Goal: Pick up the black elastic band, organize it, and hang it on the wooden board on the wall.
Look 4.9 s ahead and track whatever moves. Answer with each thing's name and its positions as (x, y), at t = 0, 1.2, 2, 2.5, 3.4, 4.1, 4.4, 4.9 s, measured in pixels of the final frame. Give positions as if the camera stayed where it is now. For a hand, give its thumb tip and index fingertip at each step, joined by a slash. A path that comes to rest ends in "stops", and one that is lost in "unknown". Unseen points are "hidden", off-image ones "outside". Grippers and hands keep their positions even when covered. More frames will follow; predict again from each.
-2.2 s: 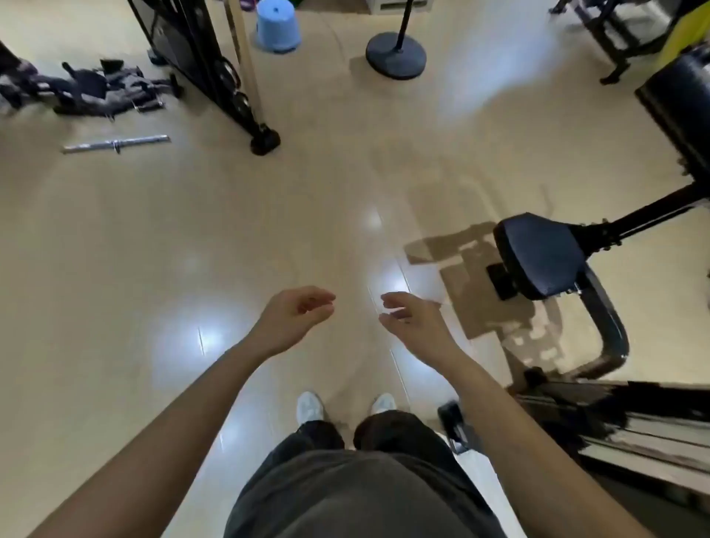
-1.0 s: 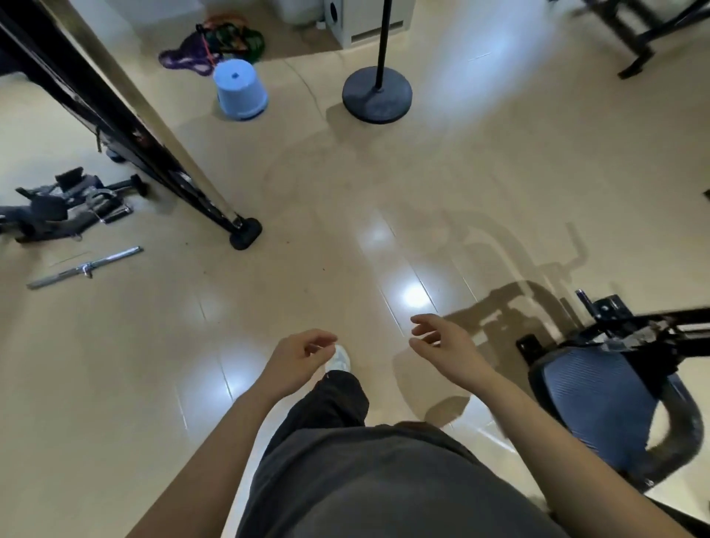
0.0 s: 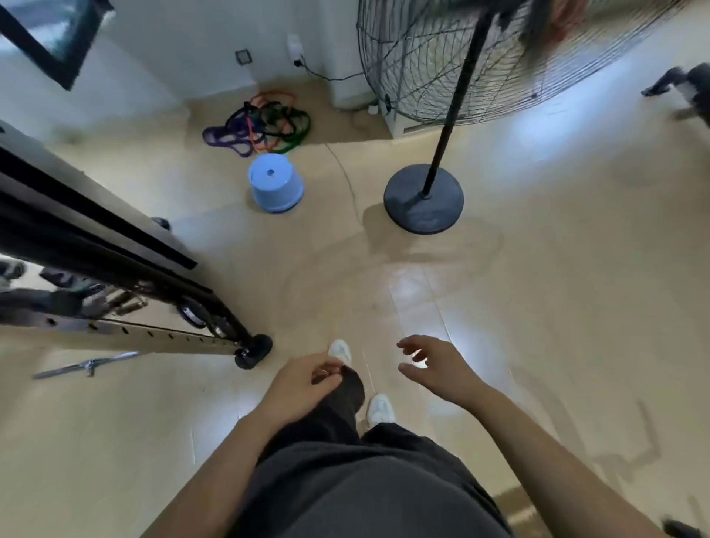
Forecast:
black elastic band: (262, 122) (262, 122) (262, 122) (262, 122) (255, 114) (257, 106) (247, 90) (233, 40)
left hand: (338, 380)/(345, 368) (254, 115)/(257, 114) (190, 37)/(196, 39) (191, 11)/(195, 14) (245, 102)/(244, 101) (239, 105)/(238, 103) (215, 58)/(213, 56) outside
right hand: (400, 366)/(400, 346) (297, 100)/(295, 102) (234, 28)/(238, 30) (237, 2)/(239, 5) (258, 101)/(264, 100) (262, 93)/(262, 93) (255, 65)/(255, 65) (240, 20)/(240, 16)

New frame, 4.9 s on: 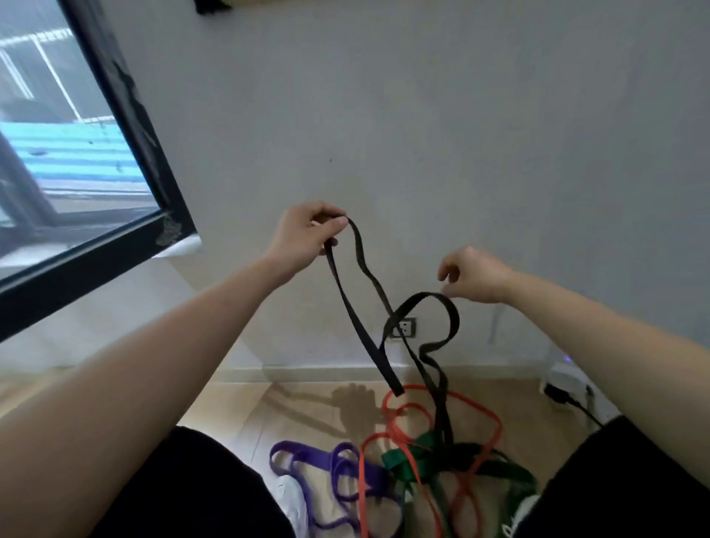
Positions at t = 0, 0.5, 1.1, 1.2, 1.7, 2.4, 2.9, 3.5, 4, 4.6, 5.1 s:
black elastic band: (413, 333) (380, 328) (402, 338) (407, 337) (409, 335) (410, 321) (402, 323) (434, 310) (430, 295) (405, 295) (420, 267)
left hand: (342, 221)/(344, 219) (386, 252)/(391, 243) (337, 262)/(340, 251) (338, 264)/(341, 252) (337, 250)/(339, 238) (387, 291)/(388, 268) (390, 269)/(391, 263) (343, 282)/(346, 275) (400, 278)/(395, 267) (381, 254)/(379, 251) (347, 276)/(345, 274)
right hand: (444, 290)/(443, 280) (382, 294)/(378, 289) (381, 314)/(382, 301) (388, 308)/(388, 297) (403, 304)/(404, 296) (396, 280)/(389, 266) (396, 314)/(393, 303) (425, 280)/(421, 274) (411, 267)/(407, 260) (399, 319)/(402, 316) (421, 278)/(413, 265)

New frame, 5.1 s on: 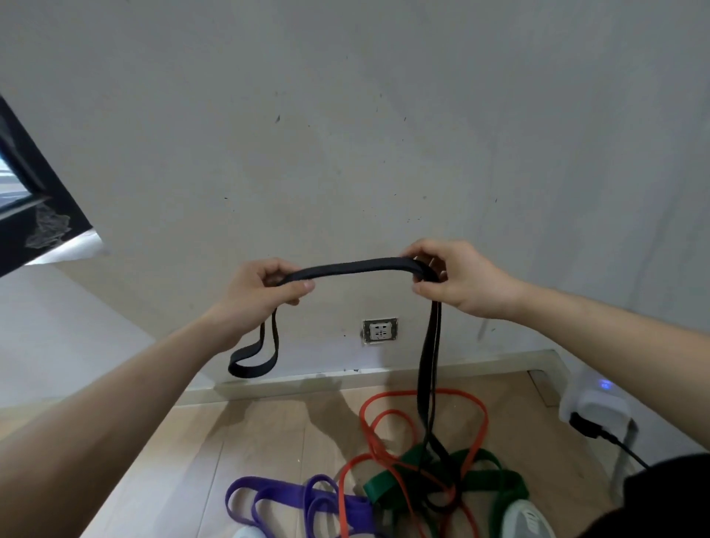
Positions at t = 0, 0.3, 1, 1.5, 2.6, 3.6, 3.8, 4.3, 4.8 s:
black elastic band: (408, 265) (407, 249) (375, 255) (368, 264) (347, 266) (373, 281) (367, 289) (342, 282) (320, 276)
left hand: (311, 285)/(308, 282) (358, 306)/(355, 287) (364, 261)/(367, 263) (314, 274)/(316, 272) (336, 275)/(333, 273) (377, 314)/(383, 268) (380, 306)/(383, 277) (330, 290)/(337, 273) (316, 282)/(326, 269)
right hand: (413, 283)/(402, 266) (406, 261)/(393, 237) (409, 336)/(416, 329) (424, 290)/(409, 266) (424, 343)/(411, 323) (401, 304)/(393, 290) (406, 331)/(399, 314) (434, 311)/(431, 306) (431, 291)/(425, 281)

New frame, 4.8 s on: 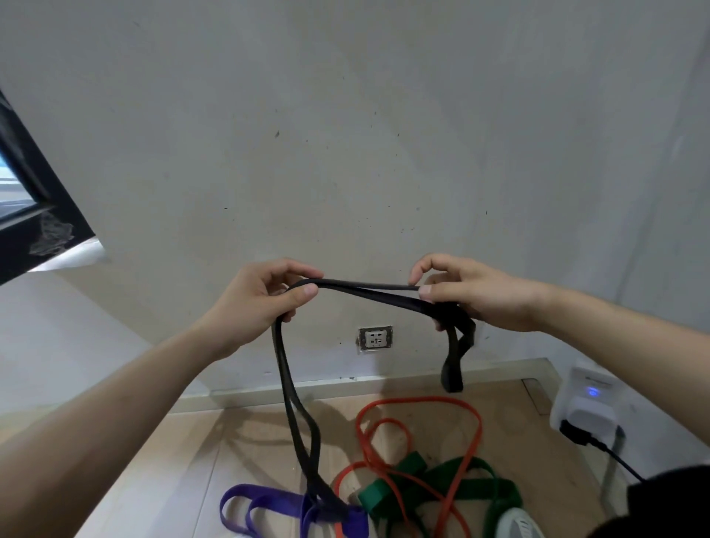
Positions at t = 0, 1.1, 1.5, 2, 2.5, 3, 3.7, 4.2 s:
black elastic band: (316, 284) (338, 321) (296, 313) (293, 315) (287, 315) (289, 313) (317, 325) (355, 298)
left hand: (312, 289)/(321, 277) (371, 283)/(372, 276) (320, 261)/(321, 257) (315, 260)/(314, 258) (313, 270)/(313, 261) (323, 280)/(323, 271) (355, 297)/(356, 280) (367, 331)/(369, 313)
right hand: (422, 298)/(416, 289) (407, 346)/(401, 329) (444, 351)/(442, 344) (434, 282)/(441, 266) (438, 272)/(438, 272) (440, 294)/(445, 288) (364, 320)/(355, 290) (392, 260)/(388, 244)

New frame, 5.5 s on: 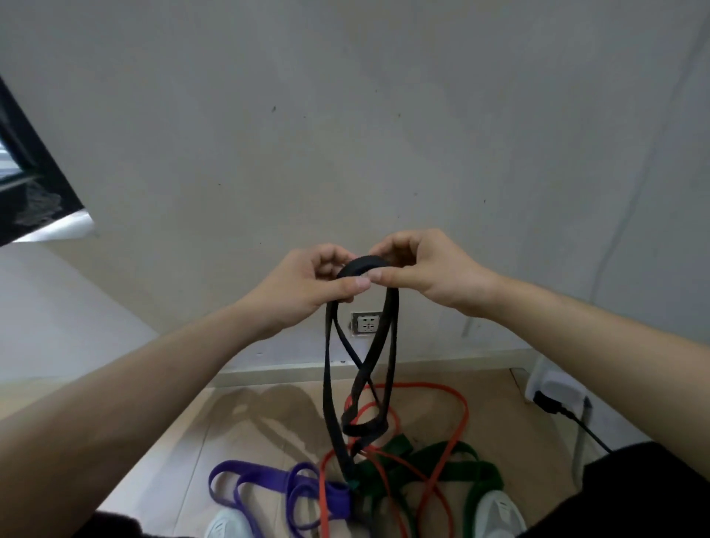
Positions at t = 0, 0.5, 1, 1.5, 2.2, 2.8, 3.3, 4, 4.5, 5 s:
black elastic band: (362, 265) (381, 231) (354, 251) (340, 256) (355, 302) (354, 297) (318, 299) (284, 259) (287, 244) (285, 266)
left hand: (365, 283)/(364, 271) (349, 309)/(347, 296) (356, 266)/(358, 258) (332, 276)/(333, 267) (382, 315)/(376, 289) (370, 316)/(371, 299) (341, 294)/(350, 279) (289, 304)/(290, 291) (272, 266)/(266, 267) (293, 273)/(293, 278)
right hand: (370, 276)/(366, 265) (429, 197)/(428, 196) (367, 290)/(359, 269) (350, 271)/(341, 247) (375, 237)/(366, 219) (415, 208)/(407, 190) (412, 300)/(399, 263) (309, 246)/(305, 243) (342, 263)/(342, 262) (314, 311)/(306, 293)

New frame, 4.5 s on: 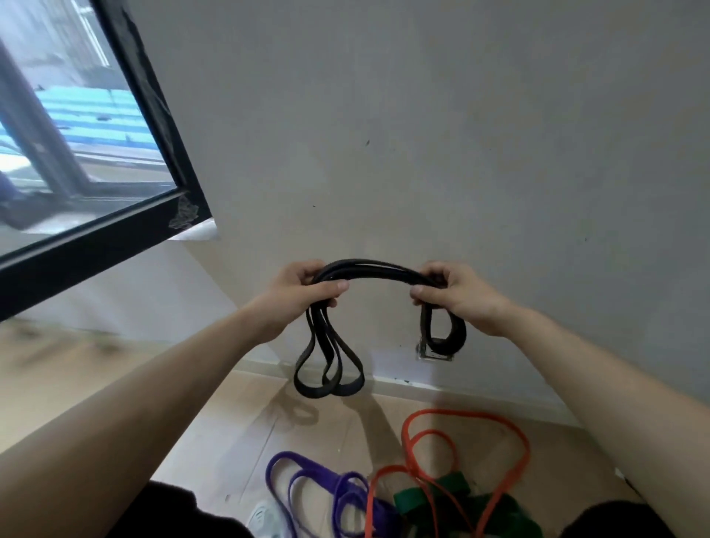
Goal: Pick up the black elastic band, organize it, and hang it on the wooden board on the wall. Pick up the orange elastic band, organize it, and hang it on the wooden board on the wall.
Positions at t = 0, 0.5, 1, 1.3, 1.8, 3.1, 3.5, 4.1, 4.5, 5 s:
black elastic band: (364, 268) (362, 289) (360, 297) (362, 314) (339, 313) outside outside outside outside hidden
left hand: (348, 288)/(343, 287) (365, 298)/(365, 302) (356, 321)/(357, 305) (351, 326)/(358, 315) (347, 338)/(350, 323) outside outside outside (346, 68)/(342, 27) (365, 394)/(371, 387)
right hand: (413, 292)/(414, 291) (381, 334)/(376, 316) (369, 309)/(367, 299) (380, 331)/(387, 325) (364, 315)/(360, 308) outside outside outside (429, 29)/outside (414, 366)/(413, 353)

